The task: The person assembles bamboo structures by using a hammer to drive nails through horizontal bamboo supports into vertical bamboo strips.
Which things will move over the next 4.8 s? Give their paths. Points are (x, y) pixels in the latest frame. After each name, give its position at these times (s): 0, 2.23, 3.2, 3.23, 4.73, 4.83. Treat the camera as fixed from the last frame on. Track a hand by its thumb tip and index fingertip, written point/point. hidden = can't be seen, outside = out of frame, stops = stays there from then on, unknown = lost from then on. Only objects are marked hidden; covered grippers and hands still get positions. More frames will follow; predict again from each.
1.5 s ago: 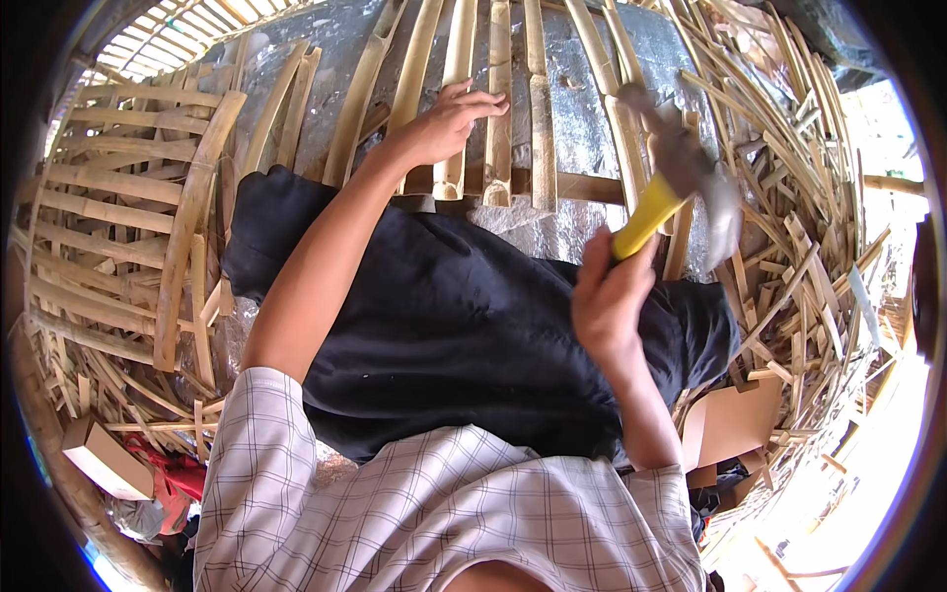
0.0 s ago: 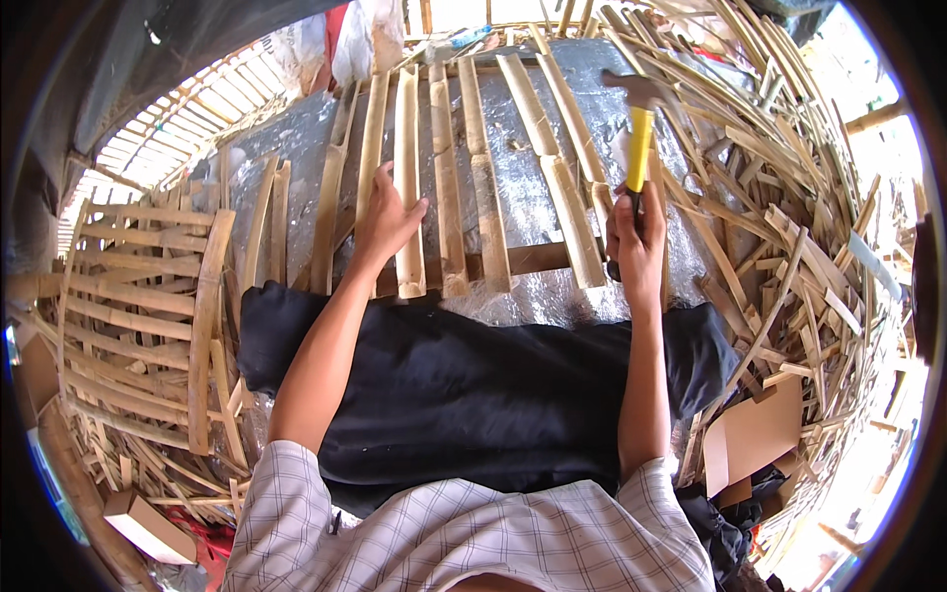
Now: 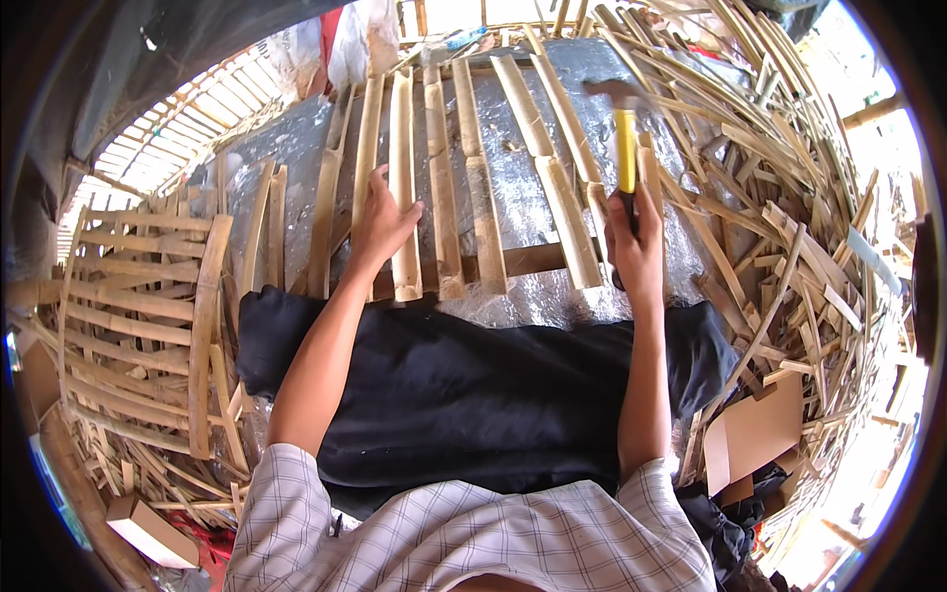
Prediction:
yellow-handled claw hammer: (626, 160) (581, 170) (713, 194) (714, 196) (714, 173) (722, 180)
left hand: (419, 202)/(384, 167) (391, 186)/(376, 160) (624, 172)/(629, 172) (624, 173)/(629, 172) (634, 169)/(658, 178) (638, 184)/(661, 185)
right hand: (614, 200)/(612, 199) (588, 217)/(592, 220) (700, 206)/(692, 208) (701, 207)/(694, 210) (657, 214)/(687, 216) (656, 216)/(691, 225)

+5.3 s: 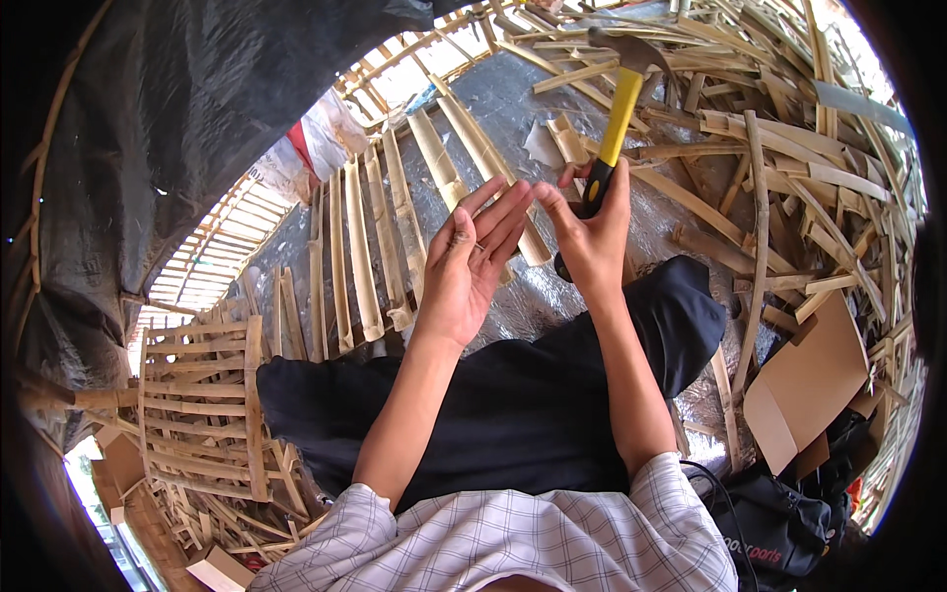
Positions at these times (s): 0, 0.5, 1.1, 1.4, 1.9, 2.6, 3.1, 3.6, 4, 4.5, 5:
yellow-handled claw hammer: (614, 133) (577, 136) (584, 141) (602, 140) (592, 142) (575, 153) (596, 156) (597, 164) (595, 170) (578, 175) (553, 175)
bamboo slat frame: (400, 219) (400, 219) (400, 219) (400, 219) (400, 219) (400, 219) (400, 219) (400, 219) (400, 219) (400, 219) (416, 238)
small metal nails: (471, 243) (485, 251) (484, 253) (475, 251) (483, 258) hidden hidden hidden hidden hidden hidden
left hand: (457, 205)/(502, 182) (475, 213)/(523, 198) (471, 216)/(523, 201) (481, 218)/(519, 196) (501, 228)/(522, 195) (372, 277)/(381, 266) (374, 280)/(373, 271) (365, 268)/(368, 268) (393, 267)/(392, 268) (419, 278)/(416, 268) (360, 269)/(351, 254)
right hand: (539, 179)/(584, 176) (519, 193)/(565, 180) (526, 194)/(569, 184) (527, 192)/(570, 180) (528, 191)/(566, 185) (541, 194)/(565, 189) (583, 189)/(593, 188) (589, 193)/(596, 192) (584, 193)/(588, 193) (563, 191)/(569, 200) (538, 211)/(558, 210)

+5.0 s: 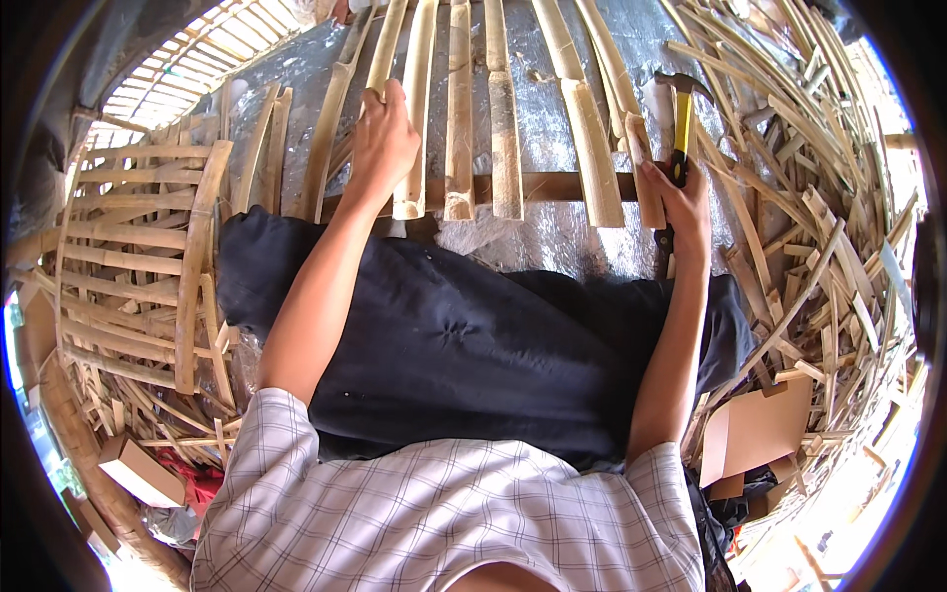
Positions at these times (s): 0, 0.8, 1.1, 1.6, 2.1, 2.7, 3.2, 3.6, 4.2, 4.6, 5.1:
yellow-handled claw hammer: (681, 142) (667, 137) (661, 135) (663, 138) (661, 146) stops
bamboo slat frame: (485, 111) (476, 97) (473, 93) (479, 92) stops
left hand: (398, 118)/(397, 95) (398, 107)/(398, 93) (388, 102)/(393, 91) (460, 145)/(468, 139) (474, 165)/(488, 152) (493, 161)/(501, 148) (491, 159)/(500, 144) (484, 166)/(497, 137) (498, 184)/(499, 173) (504, 190)/(505, 160) (502, 187)/(497, 149)
right hand: (648, 163)/(663, 174) (632, 159)/(649, 166) (626, 160)/(641, 164) (626, 164)/(642, 168) (628, 168)/(644, 180) stops

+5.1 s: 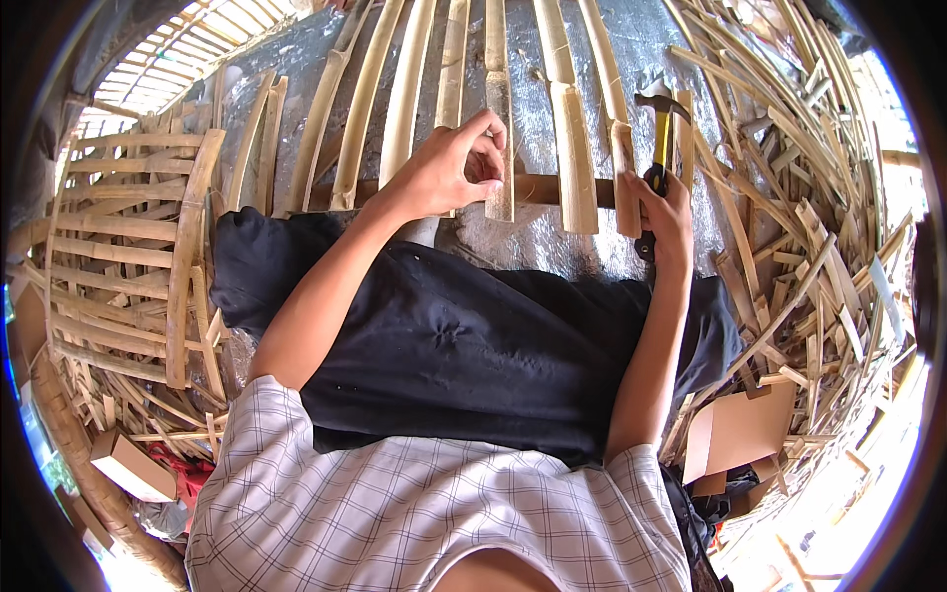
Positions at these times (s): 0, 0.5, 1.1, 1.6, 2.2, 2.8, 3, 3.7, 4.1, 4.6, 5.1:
yellow-handled claw hammer: (660, 152) (659, 153) (658, 154) (657, 156) (633, 162) (574, 220) (571, 223) (591, 209) (584, 212) (571, 213) (571, 221)
right hand: (629, 172)/(644, 188) (628, 173)/(641, 186) (627, 171)/(641, 186) (632, 167)/(640, 184) (637, 218)/(641, 218) (597, 271)/(608, 254) (589, 278)/(601, 263) (597, 266)/(612, 248) (595, 270)/(607, 253) (593, 271)/(605, 257) (594, 275)/(605, 261)

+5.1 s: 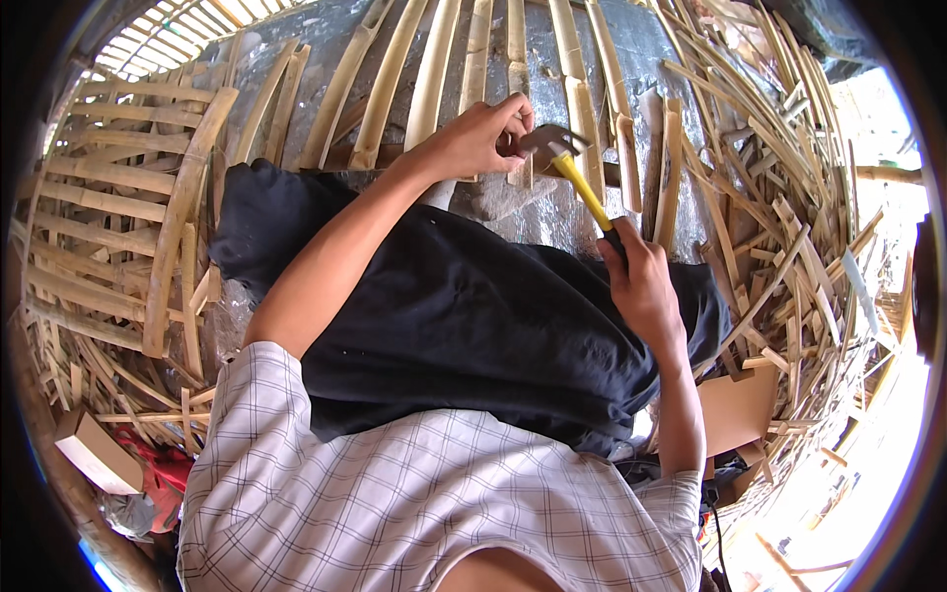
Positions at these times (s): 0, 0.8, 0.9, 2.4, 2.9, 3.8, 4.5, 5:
yellow-handled claw hammer: (584, 192) (610, 188) (608, 192) (606, 185) (604, 194) (599, 189) (691, 123) (655, 150)
left hand: (520, 161)/(525, 128) (523, 162)/(526, 127) (523, 162)/(526, 128) (503, 137)/(519, 122) (494, 130)/(519, 127) (495, 133)/(522, 130) (489, 133)/(521, 131) (484, 133)/(522, 133)
right hand: (604, 242)/(614, 230) (607, 240)/(619, 230) (604, 242)/(616, 232) (608, 240)/(618, 233) (601, 244)/(612, 234) (609, 243)/(618, 236) (666, 187)/(673, 185) (632, 213)/(643, 213)

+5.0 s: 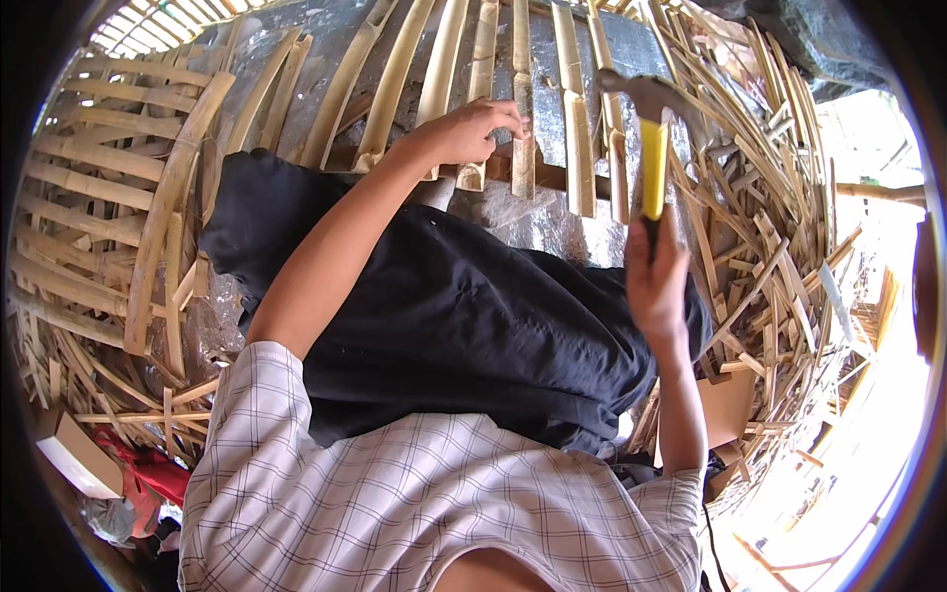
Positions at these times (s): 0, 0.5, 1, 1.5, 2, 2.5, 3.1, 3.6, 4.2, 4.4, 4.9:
yellow-handled claw hammer: (653, 166) (640, 191) (599, 198) (583, 208) (586, 201) (588, 197) (659, 174) (660, 158) (642, 185) (603, 184) (621, 170)
right hand: (628, 224)/(637, 223) (613, 242)/(623, 238) (603, 246)/(616, 232) (597, 257)/(608, 246) (603, 252)/(616, 247) (602, 251)/(614, 245) (635, 234)/(646, 232) (637, 222)/(649, 216) (625, 236)/(634, 223) (621, 243)/(632, 224) (625, 234)/(633, 225)

